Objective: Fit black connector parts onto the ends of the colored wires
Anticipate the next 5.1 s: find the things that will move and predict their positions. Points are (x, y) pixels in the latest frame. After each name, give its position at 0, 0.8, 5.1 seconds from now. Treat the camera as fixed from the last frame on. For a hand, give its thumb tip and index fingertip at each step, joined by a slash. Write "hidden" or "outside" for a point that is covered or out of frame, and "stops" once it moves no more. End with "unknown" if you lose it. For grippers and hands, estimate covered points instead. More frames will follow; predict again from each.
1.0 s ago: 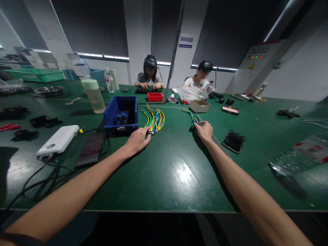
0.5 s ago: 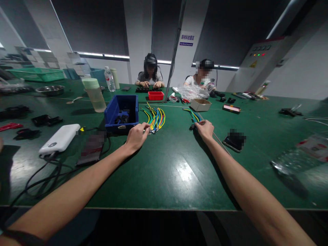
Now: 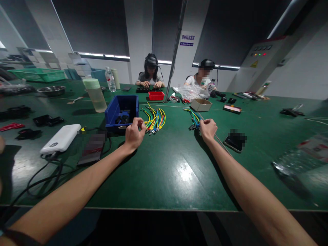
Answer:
yellow-green striped wire: (152, 121) (147, 118) (169, 130)
left hand: (144, 125)/(144, 123) (133, 123)/(134, 120) unknown
right hand: (202, 121)/(203, 123) (193, 119)/(195, 124) (182, 121)/(181, 128)

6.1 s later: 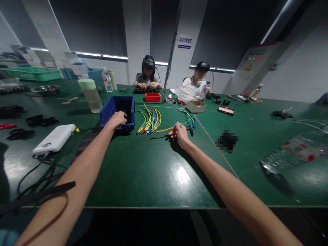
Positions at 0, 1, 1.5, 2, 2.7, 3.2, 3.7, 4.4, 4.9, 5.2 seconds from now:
yellow-green striped wire: (163, 131) (176, 126) (175, 127) (173, 128) stops
black connector sleeve: hidden (131, 116) (148, 136) stops
left hand: (125, 122)/(128, 118) (132, 114)/(132, 110) (152, 138)/(152, 138) (150, 138)/(150, 136) stops
right hand: (177, 122)/(175, 127) (171, 125)/(174, 124) (171, 126)/(175, 124) (168, 127)/(173, 127) stops

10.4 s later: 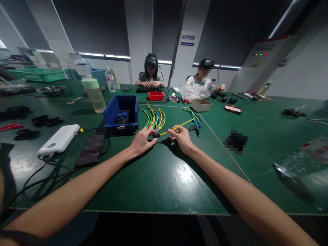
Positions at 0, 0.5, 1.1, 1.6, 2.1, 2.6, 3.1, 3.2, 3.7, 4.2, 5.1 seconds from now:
yellow-green striped wire: (176, 128) (177, 128) (178, 127) (179, 127) (178, 123) (178, 122) (179, 121) (180, 121) (186, 114) (196, 109) (193, 119)
black connector sleeve: (156, 136) (157, 137) (158, 139) (160, 141) (160, 140) (161, 142) (164, 140) (167, 140) (176, 134) hidden hidden
left hand: (157, 140)/(157, 136) (156, 140)/(158, 137) (160, 141)/(162, 140) (159, 143)/(162, 142) (159, 142)/(160, 143) (160, 143)/(160, 145) (158, 140)/(159, 141) (156, 139)/(158, 137) (152, 137)/(152, 131) (150, 136)/(153, 132) (142, 136)/(150, 133)
right hand: (169, 130)/(172, 130) (169, 130)/(173, 130) (170, 128)/(174, 131) (169, 129)/(172, 129) (162, 136)/(163, 132) (161, 139)/(162, 130) (165, 136)/(167, 125) (167, 135)/(168, 124) (177, 130)/(179, 119) (190, 126)/(194, 117) (193, 129)/(195, 128)

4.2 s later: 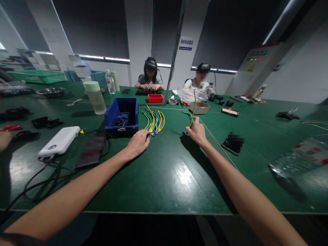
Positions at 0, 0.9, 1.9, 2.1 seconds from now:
yellow-green striped wire: (194, 111) (191, 121) stops
left hand: (149, 138)/(152, 134) (142, 137)/(149, 135) (144, 134)/(148, 133) (144, 134)/(148, 133)
right hand: (188, 127)/(193, 118) (191, 130)/(193, 129) stops

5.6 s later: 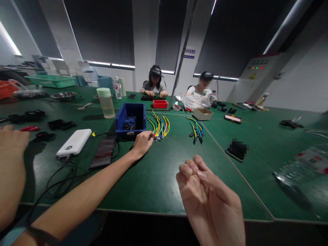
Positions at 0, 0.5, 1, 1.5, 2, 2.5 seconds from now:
left hand: (152, 138)/(155, 137) (152, 133)/(152, 134) (152, 135)/(150, 134) (152, 135)/(149, 133) (153, 135)/(151, 134) (154, 135)/(152, 135)
right hand: (200, 171)/(200, 160) (176, 144)/(177, 143) (175, 135)/(174, 136) (180, 133)/(180, 134) (184, 129)/(183, 134) (177, 131)/(175, 136)

